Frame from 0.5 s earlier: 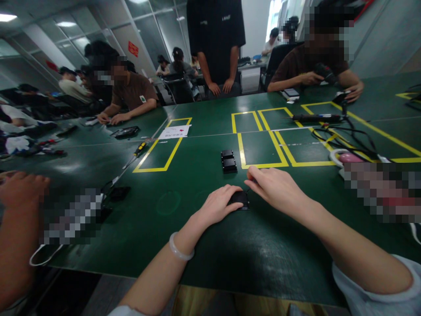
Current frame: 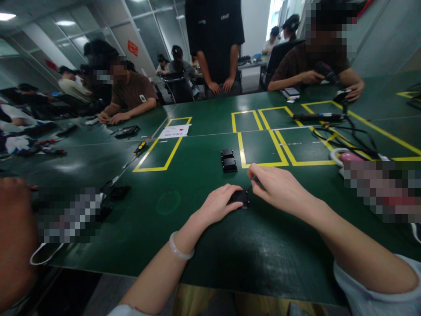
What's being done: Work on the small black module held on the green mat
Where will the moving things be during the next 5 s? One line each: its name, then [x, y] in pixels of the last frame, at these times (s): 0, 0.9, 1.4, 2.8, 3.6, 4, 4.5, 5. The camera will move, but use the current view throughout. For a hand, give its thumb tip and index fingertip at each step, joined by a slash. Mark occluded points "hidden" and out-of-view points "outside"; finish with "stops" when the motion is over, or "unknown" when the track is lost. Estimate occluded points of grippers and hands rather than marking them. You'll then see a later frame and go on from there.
right hand: [255, 181]/[252, 181] [253, 182]/[254, 183] [250, 184]/[255, 185] [248, 189]/[251, 187] [248, 190]/[252, 187] [249, 190]/[252, 189] [250, 191]/[254, 190] [248, 187]/[255, 188]

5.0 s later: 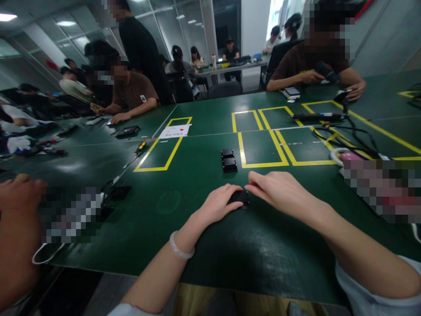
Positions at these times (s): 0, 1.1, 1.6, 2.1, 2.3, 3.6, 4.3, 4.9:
right hand: [248, 187]/[255, 188] [254, 191]/[253, 191] [256, 191]/[252, 187] [252, 187]/[255, 188] [253, 181]/[256, 182] [252, 177]/[255, 179] [248, 178]/[254, 177] [252, 181]/[251, 179]

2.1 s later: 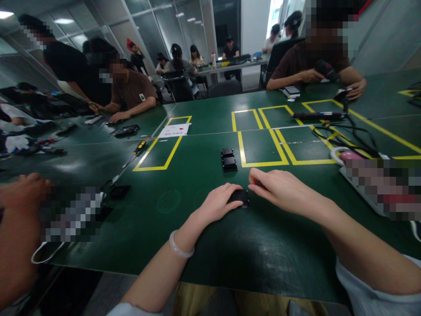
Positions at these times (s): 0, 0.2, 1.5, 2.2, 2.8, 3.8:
right hand: [252, 186]/[255, 187] [253, 180]/[256, 181] [252, 176]/[255, 178] [248, 177]/[254, 176] [252, 180]/[250, 178] [252, 179]/[250, 177]

